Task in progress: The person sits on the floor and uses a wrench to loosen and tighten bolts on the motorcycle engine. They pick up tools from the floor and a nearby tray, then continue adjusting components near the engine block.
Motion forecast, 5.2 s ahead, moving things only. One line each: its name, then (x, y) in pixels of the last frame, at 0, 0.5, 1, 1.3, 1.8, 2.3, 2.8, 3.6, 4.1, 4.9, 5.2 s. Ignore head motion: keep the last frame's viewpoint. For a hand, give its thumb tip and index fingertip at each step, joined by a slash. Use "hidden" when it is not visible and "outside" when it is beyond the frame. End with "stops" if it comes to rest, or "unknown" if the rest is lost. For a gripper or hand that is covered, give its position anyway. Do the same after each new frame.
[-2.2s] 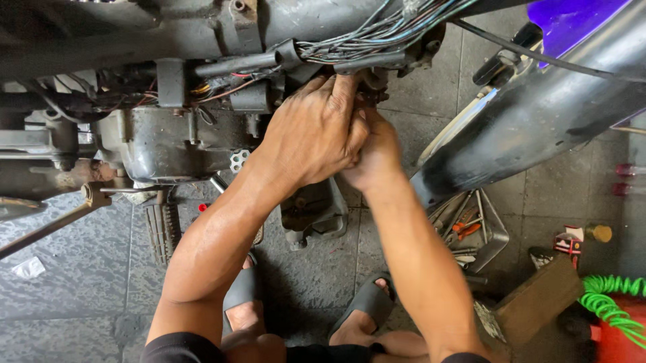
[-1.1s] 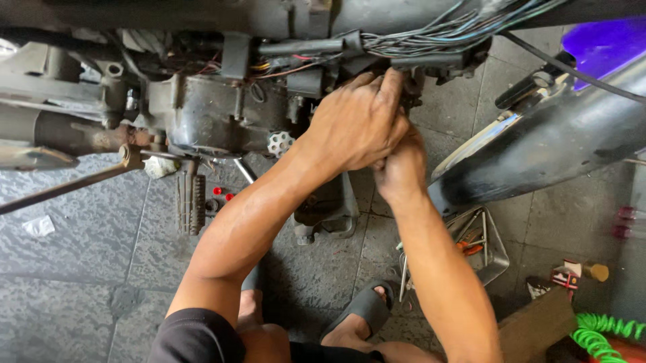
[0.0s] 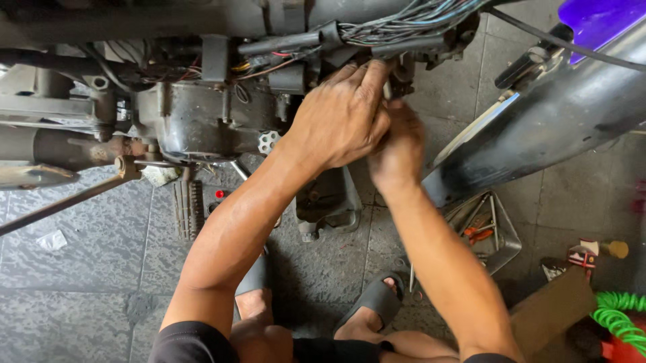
small silver wrench: (388, 91) (400, 82) (412, 79) (419, 77) (392, 87) (366, 96) (319, 91) (358, 96) (358, 76) (380, 69) (400, 75)
left hand: (381, 107)/(380, 62) (379, 103)/(381, 53) (383, 106)/(376, 57) (395, 108)/(389, 62) (387, 116)/(377, 77) (377, 113)/(391, 81) (318, 99)/(315, 101) (356, 99)/(365, 56) (378, 89)/(386, 46) (385, 85)/(372, 47) (392, 86)/(372, 47)
right hand: (395, 101)/(385, 101) (412, 88)/(405, 101) (382, 107)/(376, 108) (431, 78)/(418, 86) (356, 132)/(358, 125) (384, 121)/(358, 122) (310, 127)/(294, 122) (360, 123)/(348, 118) (332, 124)/(325, 122) (395, 101)/(379, 95) (413, 83)/(393, 84)

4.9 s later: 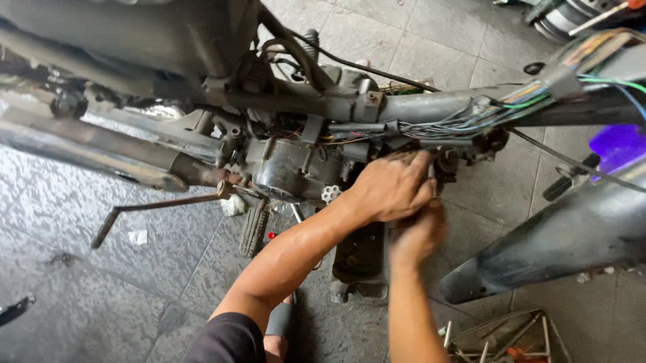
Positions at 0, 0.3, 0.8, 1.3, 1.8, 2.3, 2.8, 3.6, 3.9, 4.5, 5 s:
small silver wrench: (431, 170) (448, 178) hidden hidden hidden hidden hidden hidden hidden hidden hidden
left hand: (432, 182)/(426, 154) (438, 184)/(426, 154) (446, 181)/(433, 152) (448, 182)/(439, 150) (451, 180)/(443, 151) (462, 181)/(444, 154) (464, 182)/(444, 158) (465, 184)/(451, 158) (466, 187)/(447, 162) (472, 184)/(445, 157) (478, 186)/(453, 149)
right hand: (440, 196)/(428, 190) (458, 186)/(441, 183) (415, 192)/(413, 180) (450, 190)/(434, 168) (476, 175)/(453, 152) (482, 171)/(460, 155) (482, 167)/(460, 150) (444, 183)/(428, 168) (446, 186)/(428, 169) (449, 187)/(434, 170) (426, 193)/(420, 177)

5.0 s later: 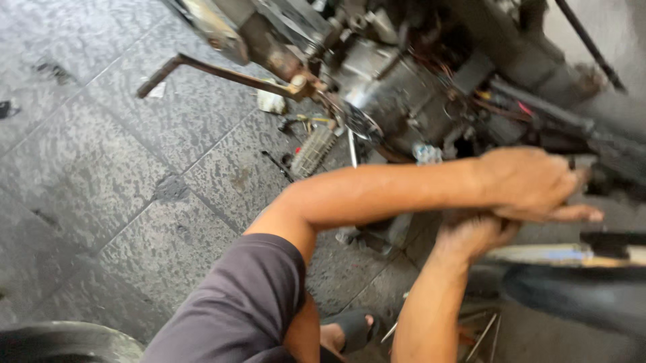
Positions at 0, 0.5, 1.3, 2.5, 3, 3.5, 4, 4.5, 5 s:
small silver wrench: hidden (567, 197) (536, 223) (553, 203) (553, 203) (552, 202) (551, 203) (547, 201) (554, 187)
left hand: (587, 221)/(574, 166) (584, 223)/(577, 172) (519, 241)/(528, 213) (355, 210)/(346, 222) (361, 212)/(353, 213) (361, 210)/(352, 211) (343, 217)/(338, 227) (344, 225)/(335, 232) (345, 228)/(335, 230)
right hand: (517, 197)/(520, 177) (580, 222)/(569, 202) (566, 246)/(560, 238) (554, 183)/(562, 177) (551, 176)/(563, 177) (548, 176)/(558, 179) (542, 171)/(556, 180) (547, 172)/(559, 173) (548, 174)/(556, 177)

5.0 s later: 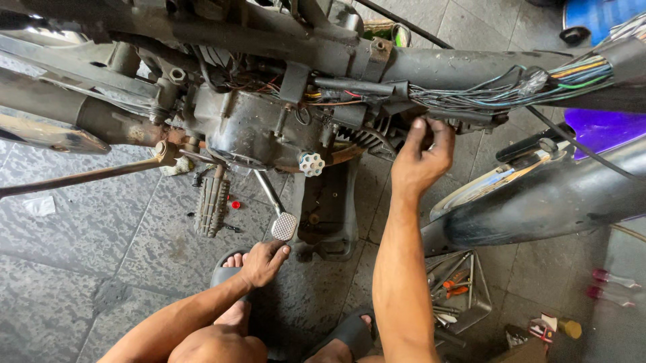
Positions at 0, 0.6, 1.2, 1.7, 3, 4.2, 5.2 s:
small silver wrench: (430, 132) (431, 115) (432, 162) (358, 210) (405, 237) (345, 213) (392, 236)
left hand: (290, 246)/(285, 252) (301, 269)/(291, 272) (301, 266)/(291, 270) (302, 268)/(293, 271) (304, 266)/(296, 266) (320, 248)/(315, 242) (350, 214)/(351, 206)
right hand: (420, 124)/(428, 123) (421, 122)/(430, 125) (441, 141)/(437, 139) (349, 212)/(347, 206) (404, 200)/(401, 194) (333, 221)/(338, 207) (387, 239)/(386, 223)

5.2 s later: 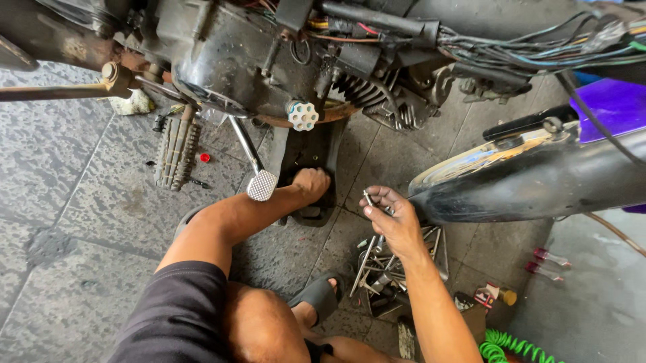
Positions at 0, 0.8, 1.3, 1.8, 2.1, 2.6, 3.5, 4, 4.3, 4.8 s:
small silver wrench: (372, 206) (374, 196) (380, 196) (382, 189) (385, 198) (381, 200) (448, 83) (457, 76) (462, 71) hidden
small metal bolt: hidden (364, 182) (371, 184) (372, 180) (373, 187) (378, 196) hidden hidden hidden hidden
left hand: (330, 179)/(332, 171) (362, 186)/(364, 182) (368, 179)/(371, 185) (366, 179)/(375, 180) (369, 192)/(377, 188) (371, 191)/(377, 199) (357, 187)/(356, 197) (354, 184)/(354, 190) (352, 183)/(353, 186) (351, 179)/(351, 183)
right hand: (367, 208)/(368, 192) (373, 204)/(374, 186) (376, 201)/(382, 182) (383, 194)/(392, 186) (383, 201)/(392, 194) (374, 202)/(381, 188) (443, 87)/(452, 79) (448, 80)/(451, 81) (439, 78)/(449, 77) (444, 77)/(458, 85)

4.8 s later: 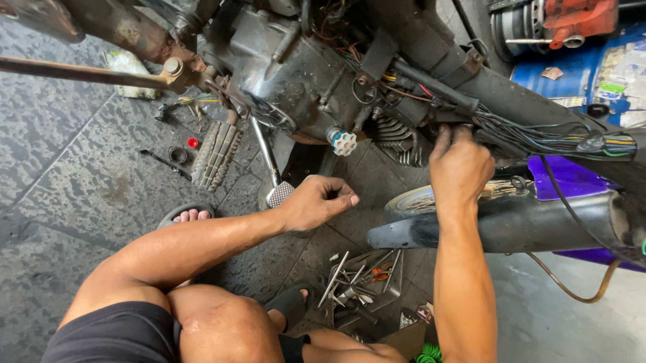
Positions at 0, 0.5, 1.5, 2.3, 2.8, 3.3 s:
small silver wrench: hidden hidden (392, 210) (429, 135) (425, 134) hidden
left hand: (355, 201)/(350, 204) (355, 200)/(350, 202) (392, 210)/(377, 203) (419, 129)/(442, 114) (424, 132)/(428, 118) (421, 135)/(420, 124)
right hand: (445, 128)/(454, 137) (445, 127)/(453, 132) (405, 208)/(392, 209) (436, 147)/(427, 148) (430, 142)/(421, 145) (379, 98)/(371, 96)

